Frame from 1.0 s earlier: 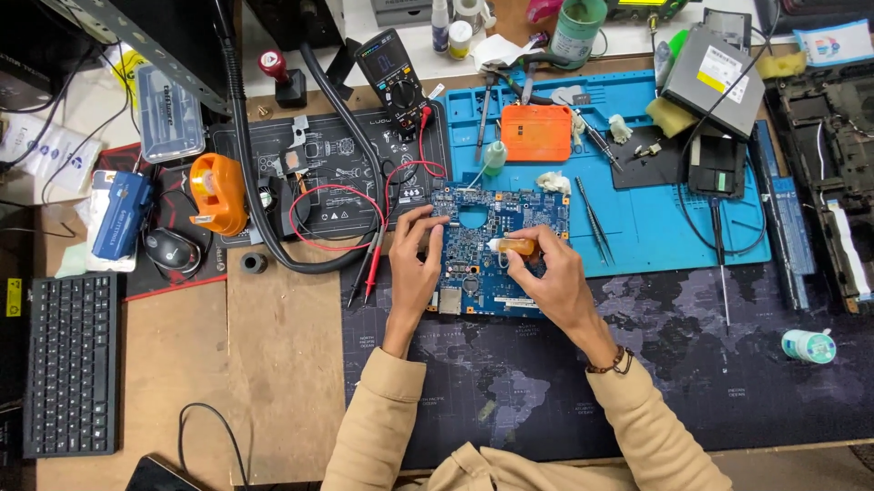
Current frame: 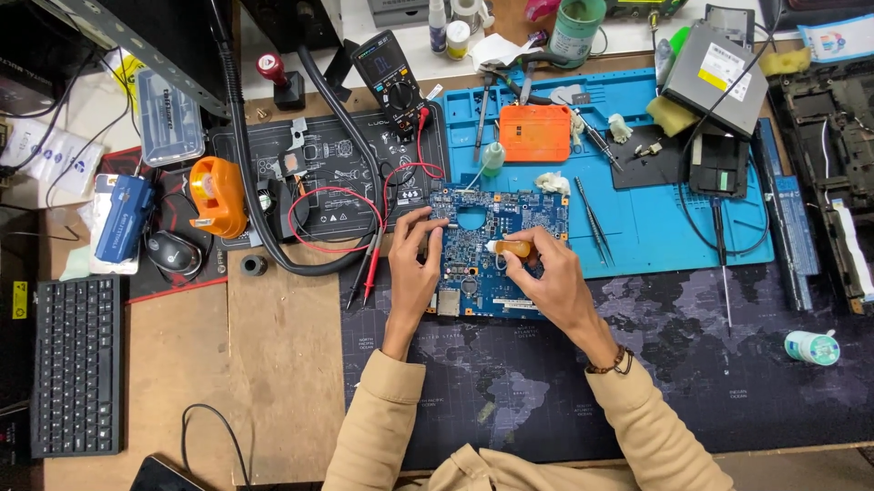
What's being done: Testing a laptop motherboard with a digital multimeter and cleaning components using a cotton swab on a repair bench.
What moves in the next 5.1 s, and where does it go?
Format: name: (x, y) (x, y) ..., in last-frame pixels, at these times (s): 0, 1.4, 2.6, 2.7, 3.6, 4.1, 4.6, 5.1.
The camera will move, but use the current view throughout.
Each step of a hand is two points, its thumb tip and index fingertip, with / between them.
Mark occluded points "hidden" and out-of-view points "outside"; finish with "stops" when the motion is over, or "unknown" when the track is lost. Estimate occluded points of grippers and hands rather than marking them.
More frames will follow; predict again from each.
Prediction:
small amber bottle with white needle cap: (512, 248) (512, 252) (637, 198) (638, 196) (630, 197) stops
small green needle-tip bottle: (493, 157) (493, 157) (493, 157) (493, 157) (479, 143) (463, 130) stops
metal tweezers: (593, 221) (593, 221) (593, 221) (593, 221) (595, 217) (587, 220) (589, 218) (505, 221)
left hand: (437, 230)/(448, 221) (438, 231)/(447, 222) (441, 230)/(452, 223) (442, 227)/(452, 222) (497, 150)/(480, 133) (478, 136)/(466, 116) (433, 125)/(409, 107) (222, 46)/(190, 35)
right hand: (507, 256)/(507, 242) (508, 257)/(508, 244) (634, 204)/(648, 189) (635, 206)/(650, 185) (595, 235)/(596, 222) (600, 244)/(600, 226) (573, 248)/(578, 232) (476, 236)/(479, 219)

